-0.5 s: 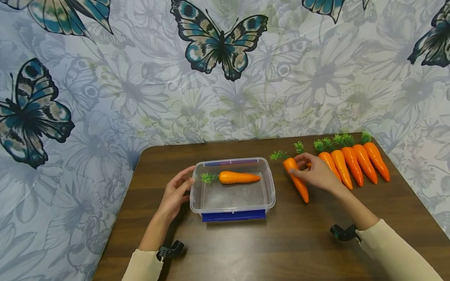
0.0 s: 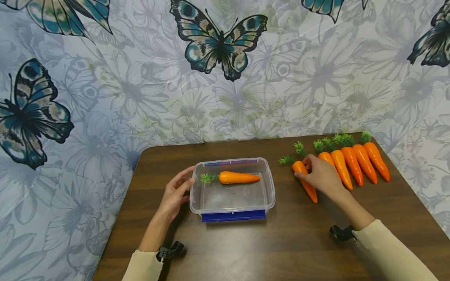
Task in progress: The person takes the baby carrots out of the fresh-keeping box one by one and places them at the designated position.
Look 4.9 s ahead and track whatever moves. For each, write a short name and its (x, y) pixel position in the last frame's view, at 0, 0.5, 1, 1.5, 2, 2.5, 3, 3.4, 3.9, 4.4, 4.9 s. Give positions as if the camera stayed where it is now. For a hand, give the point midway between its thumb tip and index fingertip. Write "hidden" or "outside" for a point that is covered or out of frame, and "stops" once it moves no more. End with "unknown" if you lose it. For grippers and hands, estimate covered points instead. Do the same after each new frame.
orange baby carrot with green top: (236, 178) (236, 178) (236, 178) (236, 178) (236, 178) (236, 178) (228, 183) (227, 183) (231, 193) (230, 189) (238, 182)
right hand: (294, 170) (298, 168) (298, 167) (283, 164) (251, 170) (227, 180) (216, 185) (214, 186) (220, 194) (215, 188) (223, 175)

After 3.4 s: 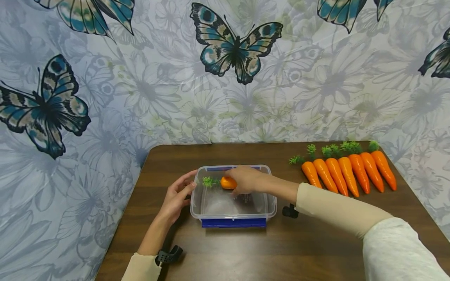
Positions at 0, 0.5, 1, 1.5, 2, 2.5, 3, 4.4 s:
orange baby carrot with green top: (236, 183) (239, 193) (239, 189) (246, 183) (263, 179) (283, 181) (301, 185) (301, 186)
right hand: (222, 186) (227, 194) (223, 188) (232, 175) (251, 168) (272, 170) (291, 174) (293, 181)

